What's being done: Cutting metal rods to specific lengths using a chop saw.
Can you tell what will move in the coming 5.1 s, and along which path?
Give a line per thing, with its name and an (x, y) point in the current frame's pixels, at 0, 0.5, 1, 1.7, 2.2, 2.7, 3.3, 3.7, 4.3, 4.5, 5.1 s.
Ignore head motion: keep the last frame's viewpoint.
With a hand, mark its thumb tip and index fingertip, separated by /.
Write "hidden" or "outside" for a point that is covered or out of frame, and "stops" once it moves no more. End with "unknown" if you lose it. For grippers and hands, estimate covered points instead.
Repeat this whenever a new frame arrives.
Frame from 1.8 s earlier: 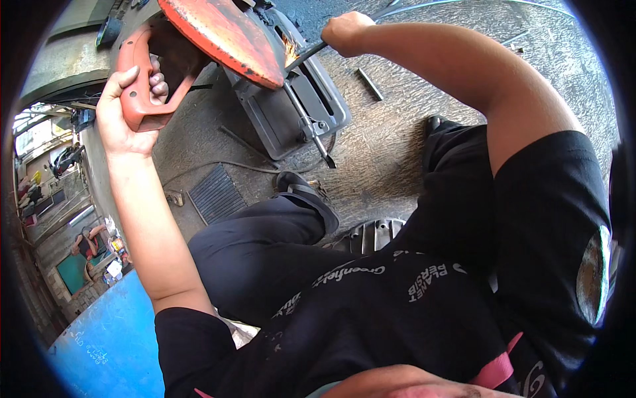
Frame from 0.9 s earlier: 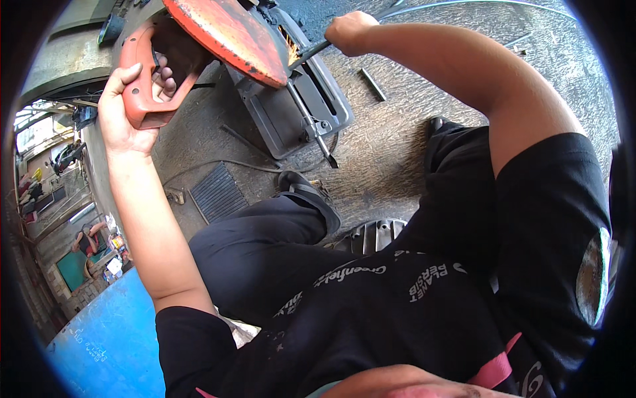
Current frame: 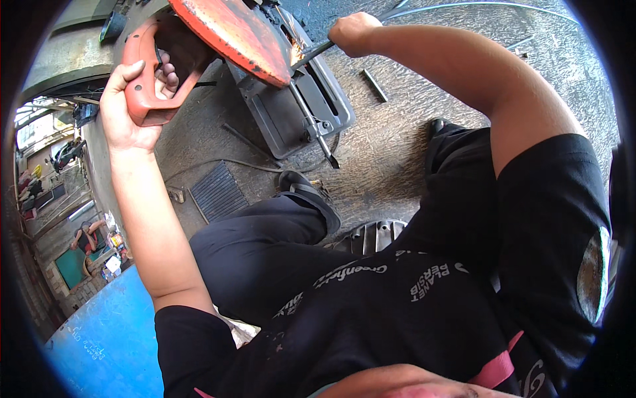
red chop saw head: (206, 39) (206, 39) (206, 39) (205, 39) (205, 41) (205, 41) (205, 40) (192, 45) (108, 148) (62, 242) (62, 242)
short metal rod: (343, 37) (339, 33) (338, 32) (340, 31) (345, 35) (346, 36) (353, 34) (381, 18) (274, 116) (231, 187) (217, 158)
left hand: (136, 66)/(157, 49) (137, 65)/(158, 48) (137, 65)/(157, 49) (135, 66)/(158, 49) (137, 65)/(159, 48) (135, 67)/(157, 49) (137, 65)/(161, 50) (156, 47)/(164, 51) (128, 101)/(147, 61) (127, 187)/(173, 111) (129, 147)/(167, 119)
right hand: (346, 37)/(343, 38) (346, 36)/(343, 35) (346, 35)/(342, 35) (346, 35)/(342, 34) (349, 40)/(346, 40) (350, 40)/(348, 41) (355, 41)/(353, 41) (391, 38)/(395, 29) (240, 94)/(260, 110) (222, 164)/(227, 166) (238, 192)/(248, 153)

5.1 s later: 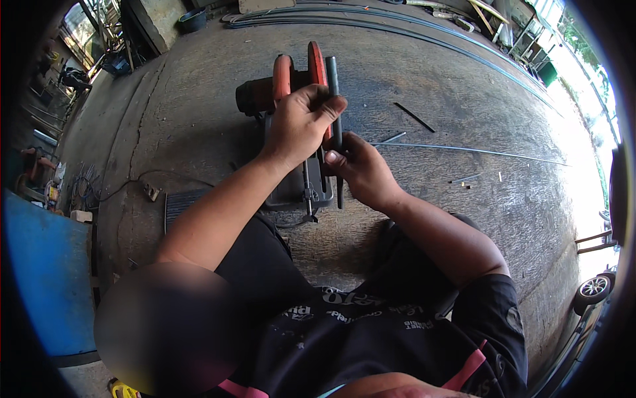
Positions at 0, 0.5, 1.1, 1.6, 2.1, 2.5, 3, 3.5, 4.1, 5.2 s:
short metal rod: (337, 132) (329, 135) (323, 133) (371, 50) (326, 73) (316, 81) (312, 81) (405, 38) (293, 67) (168, 84)
left hand: (345, 101)/(339, 107) (345, 101)/(333, 108) (329, 99)/(320, 104) (194, 45)/outside (162, 118)/(238, 10) (156, 118)/(225, 5) (149, 125)/(215, 4) (153, 122)/(211, 26) (144, 129)/(201, 14) (163, 57)/(180, 68)
right hand: (326, 153)/(326, 149) (323, 155)/(317, 148) (322, 148)/(317, 139) (376, 63)/(392, 52) (360, 80)/(365, 69) (351, 81)/(353, 74) (350, 80)/(349, 77) (449, 30)/(432, 23) (360, 51)/(342, 54) (202, 56)/(194, 76)

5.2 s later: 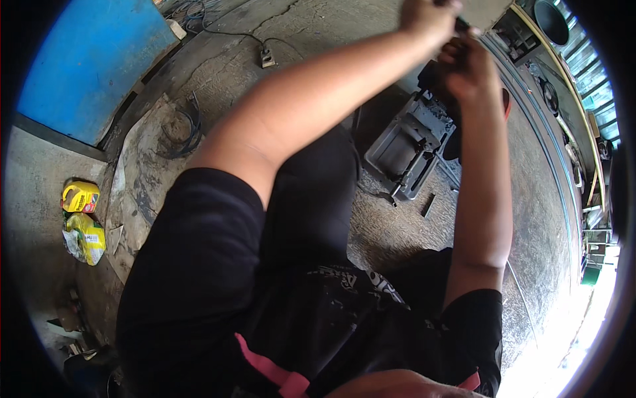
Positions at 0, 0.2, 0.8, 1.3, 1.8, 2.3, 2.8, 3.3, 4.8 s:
red chop saw head: (452, 104) (452, 104) (452, 104) (452, 104) (452, 104) (452, 104) (452, 104) (474, 102) (485, 106)
short metal rod: (459, 24) (351, 22) (272, 117) stops
short dark metal rod: (356, 124) (356, 124) (356, 124) (356, 124) (356, 124) (355, 127) (357, 99) (367, 98) (396, 100)
left hand: outside/(445, 14) (336, 7)/(338, 16) (267, 107)/(263, 115) (274, 113)/(261, 116) (337, 124)/(331, 125) (361, 130)/(353, 128) (345, 96)/(348, 99) (357, 96)/(360, 98) (383, 91)/(388, 98)
right hand: (471, 30)/(456, 33) (364, 36)/(356, 50) (341, 129)/(343, 137) (351, 141)/(354, 148) (356, 149)/(357, 155) (365, 142)/(365, 150) (369, 122)/(361, 131) (484, 90)/(493, 92) (415, 111)/(403, 108)

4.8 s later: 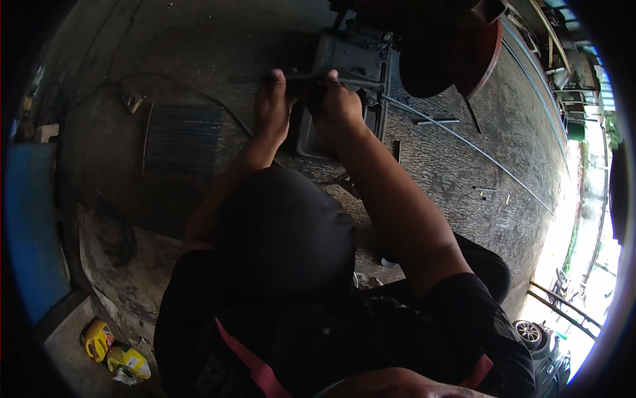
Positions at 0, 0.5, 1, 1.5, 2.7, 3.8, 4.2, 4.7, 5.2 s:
short dark metal rod: (300, 78) (312, 71) (323, 85) (327, 85) (333, 82) (333, 88) (337, 86) (359, 90) (337, 88)
long thin metal rod: (462, 139) (462, 139) (462, 139) (462, 139) (462, 139) (462, 139) (462, 139) (475, 146) (469, 142)
left hand: (276, 70)/(289, 71) (280, 62)/(286, 64) (297, 74)/(304, 81) (297, 72)/(303, 78) (328, 90)/(330, 81) (332, 89)/(333, 85) (324, 74)/(324, 62) (371, 113)/(369, 108) (329, 116)/(326, 111)
right hand: (335, 72)/(317, 74) (322, 73)/(316, 78) (333, 105)/(327, 108) (335, 120)/(331, 123) (347, 129)/(345, 130) (354, 134)/(350, 138) (420, 133)/(413, 135) (433, 122)/(425, 123) (433, 118)/(429, 119)

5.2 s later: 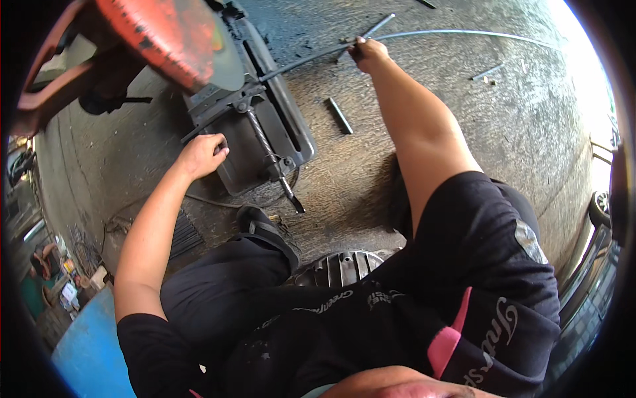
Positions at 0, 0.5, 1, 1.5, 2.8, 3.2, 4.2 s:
long thin metal rod: (422, 32) (401, 33) (393, 34) (373, 39) (365, 44) stops
left hand: (226, 151)/(222, 147) (206, 159)/(199, 159) (199, 159)/(194, 162) (199, 156)/(193, 161) (195, 117)/(202, 124) stops
right hand: (359, 36)/(358, 38) (360, 38)/(351, 37) (336, 44)/(330, 45) (327, 42)/(326, 49) (332, 47)/(324, 51) (330, 50)/(325, 54) (327, 52)/(323, 56)

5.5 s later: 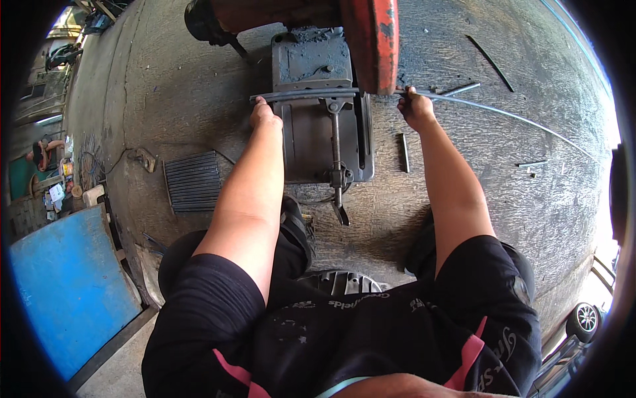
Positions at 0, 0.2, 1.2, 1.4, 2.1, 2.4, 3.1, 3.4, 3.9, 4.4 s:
red chop saw head: (323, 12) (323, 12) (323, 12) (323, 12) (323, 12) outside (333, 64) (337, 72) (343, 77) (345, 72)
long thin metal rod: (445, 99) (446, 100) (449, 100) (449, 100) (476, 116) stops
right hand: (410, 88)/(405, 89) (410, 88)/(404, 89) (415, 89)/(410, 90) (414, 89)/(410, 90) outside outside (366, 128)/(357, 111) (368, 142)/(359, 133) (368, 147)/(359, 144) (370, 147)/(361, 140)

